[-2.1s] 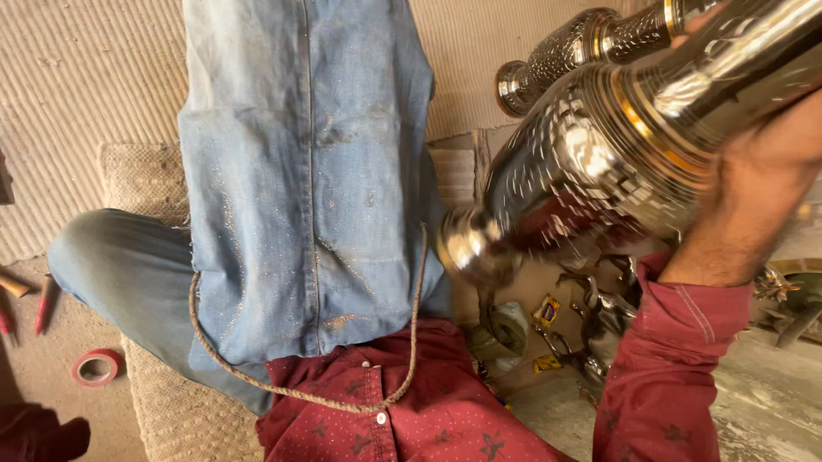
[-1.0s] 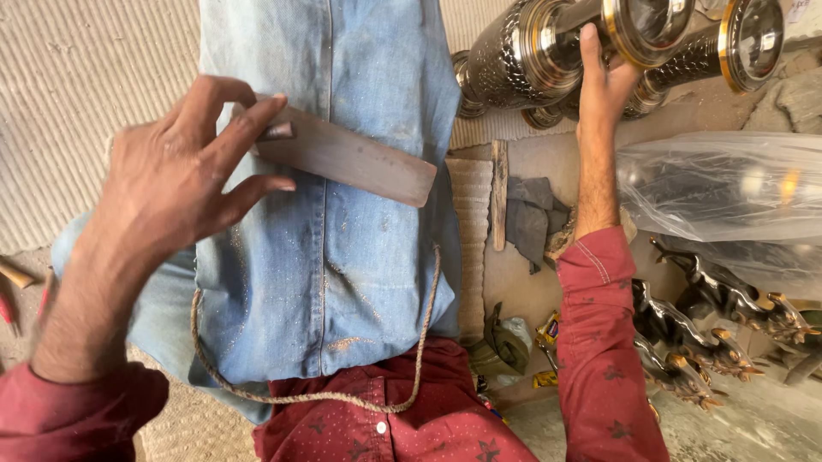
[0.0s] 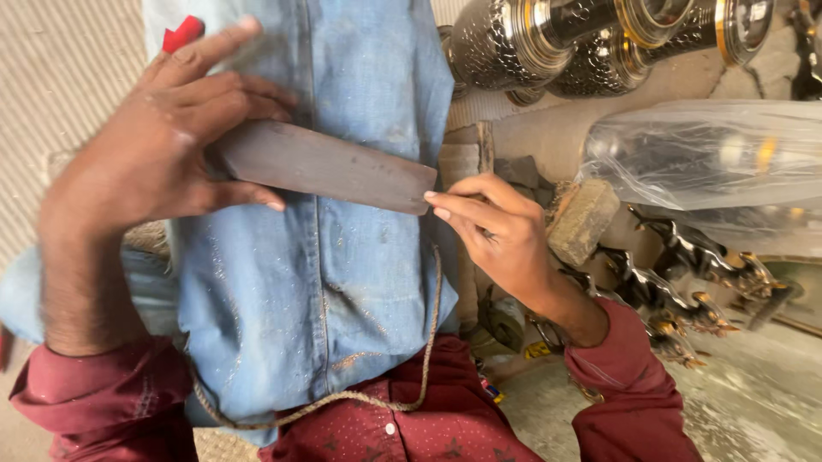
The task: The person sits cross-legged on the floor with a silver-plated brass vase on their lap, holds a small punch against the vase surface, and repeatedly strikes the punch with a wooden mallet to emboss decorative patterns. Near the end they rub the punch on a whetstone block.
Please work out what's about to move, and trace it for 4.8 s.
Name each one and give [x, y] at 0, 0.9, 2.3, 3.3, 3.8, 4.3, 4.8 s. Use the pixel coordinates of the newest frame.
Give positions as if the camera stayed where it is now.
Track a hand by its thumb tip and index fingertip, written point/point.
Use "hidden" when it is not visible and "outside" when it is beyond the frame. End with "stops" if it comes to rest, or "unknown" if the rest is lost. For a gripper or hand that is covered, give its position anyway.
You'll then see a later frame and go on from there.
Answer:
long grey whetstone: [324, 166] [321, 157] [328, 151] [340, 152] [338, 144] [323, 140] [306, 142]
small metal punch: [429, 196] [420, 205] [396, 172] [435, 204] [405, 183] [347, 159] [319, 151]
left hand: [271, 207]/[278, 114] [287, 204]/[278, 87] [309, 187]/[298, 89] [318, 185]/[308, 81] [322, 179]/[311, 75] [315, 181]/[305, 75] [300, 186]/[291, 83]
right hand: [442, 209]/[434, 193] [440, 215]/[422, 201] [431, 194]/[402, 165] [448, 210]/[417, 185] [423, 191]/[393, 168] [400, 188]/[373, 167] [383, 188]/[363, 169]

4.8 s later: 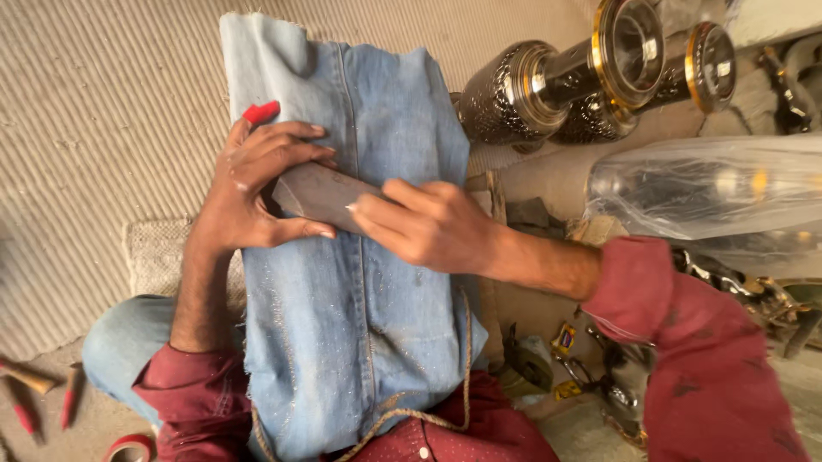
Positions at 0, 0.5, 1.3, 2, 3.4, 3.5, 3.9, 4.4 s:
long grey whetstone: [344, 201] [360, 204] [343, 196] [373, 208] [342, 198] [345, 202] [328, 203] [346, 208]
small metal punch: [353, 208] [398, 221] [358, 189] [441, 235] [356, 195] [361, 201] [335, 196] [382, 222]
left hand: [340, 239]/[332, 155] [343, 236]/[336, 152] [352, 231]/[345, 136] [348, 234]/[339, 145] [347, 233]/[333, 135] [343, 234]/[329, 136] [333, 238]/[319, 143] [337, 238]/[325, 143]
right hand: [410, 236]/[392, 221] [437, 244]/[414, 224] [415, 216]/[392, 199] [452, 241]/[426, 221] [414, 227]/[395, 208] [416, 227]/[398, 210] [389, 224]/[376, 212] [411, 241]/[402, 230]

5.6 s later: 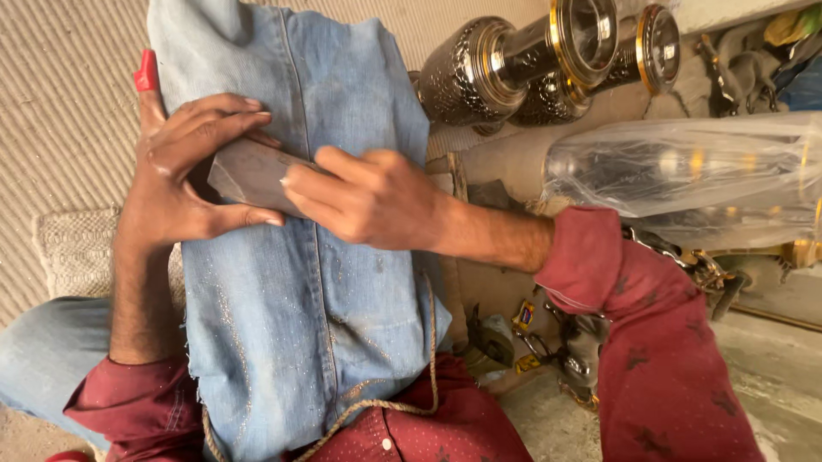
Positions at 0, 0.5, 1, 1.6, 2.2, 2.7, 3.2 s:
long grey whetstone: [272, 180] [302, 190] [318, 192] [310, 185] [306, 183] [311, 190] [336, 189]
small metal punch: [285, 182] [331, 202] [389, 224] [347, 194] [327, 183] [373, 216] [419, 225]
left hand: [300, 222]/[279, 113] [300, 222]/[279, 115] [301, 224]/[281, 115] [307, 216]/[287, 104] [310, 218]/[291, 105] [304, 220]/[282, 114] [316, 214]/[295, 107]
right hand: [344, 208]/[328, 196] [375, 223]/[361, 210] [393, 230]/[374, 215] [385, 211]/[360, 192] [381, 209]/[354, 187] [396, 227]/[376, 212] [427, 229]/[397, 207]

